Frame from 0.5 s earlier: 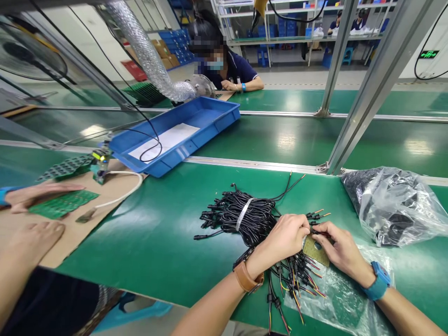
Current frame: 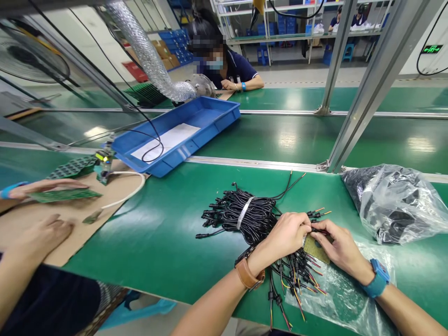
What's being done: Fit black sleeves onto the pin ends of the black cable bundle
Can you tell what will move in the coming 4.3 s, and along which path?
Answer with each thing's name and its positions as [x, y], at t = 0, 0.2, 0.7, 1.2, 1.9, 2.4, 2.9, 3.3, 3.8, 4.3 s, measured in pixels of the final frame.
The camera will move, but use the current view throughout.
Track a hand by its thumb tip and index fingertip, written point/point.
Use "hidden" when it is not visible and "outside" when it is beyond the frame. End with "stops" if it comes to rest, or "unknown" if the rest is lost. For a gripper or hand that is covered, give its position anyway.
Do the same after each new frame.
small black sleeve: hidden hidden hidden hidden hidden [407, 211] [326, 234] [329, 231] [332, 227] [335, 224]
left hand: [307, 227]/[309, 235] [307, 226]/[308, 233] [299, 219]/[304, 219] unknown
right hand: [314, 234]/[310, 232] [319, 236]/[315, 227] [390, 216]/[390, 226] [371, 219]/[373, 222] [376, 216]/[378, 221] [412, 214]/[411, 213] [329, 238]/[323, 234] [325, 245]/[320, 244] [323, 247]/[318, 247] [334, 228]/[330, 223]

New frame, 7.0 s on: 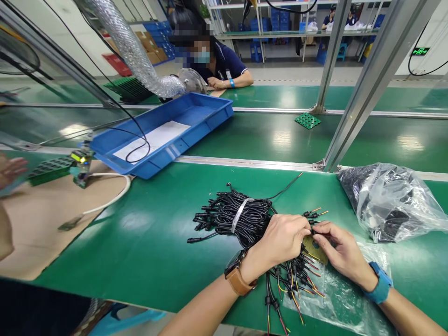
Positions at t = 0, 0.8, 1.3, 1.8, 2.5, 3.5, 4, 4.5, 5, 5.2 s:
left hand: [305, 229]/[306, 236] [304, 230]/[302, 241] [304, 229]/[305, 236] [300, 227]/[301, 233] [302, 227]/[303, 234] [300, 229]/[301, 236] [302, 187]/[301, 183] [301, 228]/[305, 234] stops

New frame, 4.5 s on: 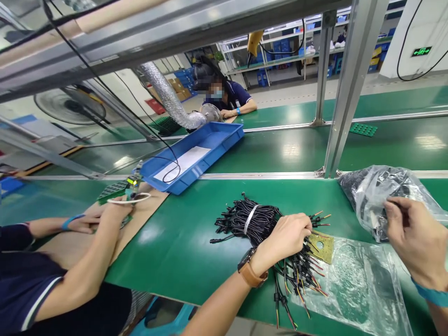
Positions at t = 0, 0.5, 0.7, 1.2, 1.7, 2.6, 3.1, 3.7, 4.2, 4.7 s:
small black sleeve: [387, 203] hidden hidden hidden hidden [326, 235] [320, 232] [320, 233] [318, 235] [314, 233]
left hand: [304, 230]/[307, 235] [304, 231]/[305, 238] [306, 231]/[307, 237] [305, 232]/[307, 236] [316, 239]/[317, 236] [318, 236]/[319, 240] [316, 236]/[319, 239] [315, 235]/[316, 235] [311, 232]/[309, 240] [306, 233]/[307, 241]
right hand: [382, 209]/[384, 204] [321, 247]/[315, 244] [327, 242]/[322, 241] [324, 245]/[319, 245] [331, 235]/[330, 231] [327, 237]/[323, 235] [319, 237]/[318, 234] [318, 238]/[315, 233] [321, 240]/[317, 238] [318, 240]/[312, 237]

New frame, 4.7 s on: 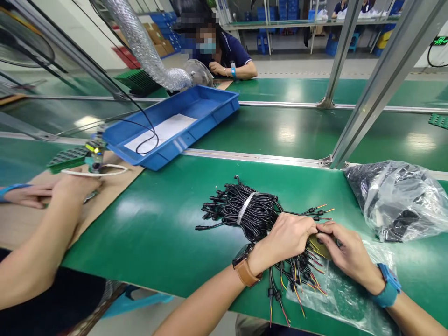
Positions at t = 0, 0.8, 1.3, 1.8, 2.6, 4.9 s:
left hand: [308, 227]/[309, 236] [311, 226]/[311, 232] [307, 227]/[307, 235] [304, 228]/[305, 235] [300, 223]/[300, 221] unknown
right hand: [322, 236]/[315, 233] [319, 234]/[315, 229] [316, 236]/[311, 234] [314, 237]/[310, 235] [350, 217]/[343, 207] unknown

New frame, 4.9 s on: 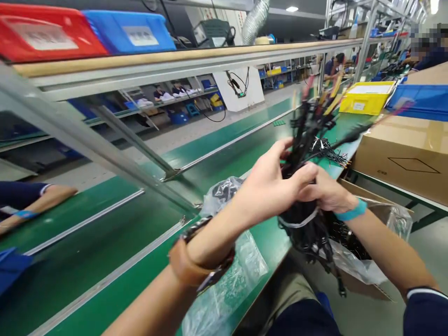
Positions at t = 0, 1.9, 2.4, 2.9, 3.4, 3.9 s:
black cable bundle with bare ends and white band: [326, 151] [319, 149] [267, 174] outside outside outside
right hand: [290, 196]/[281, 173] [313, 150]/[318, 144] unknown

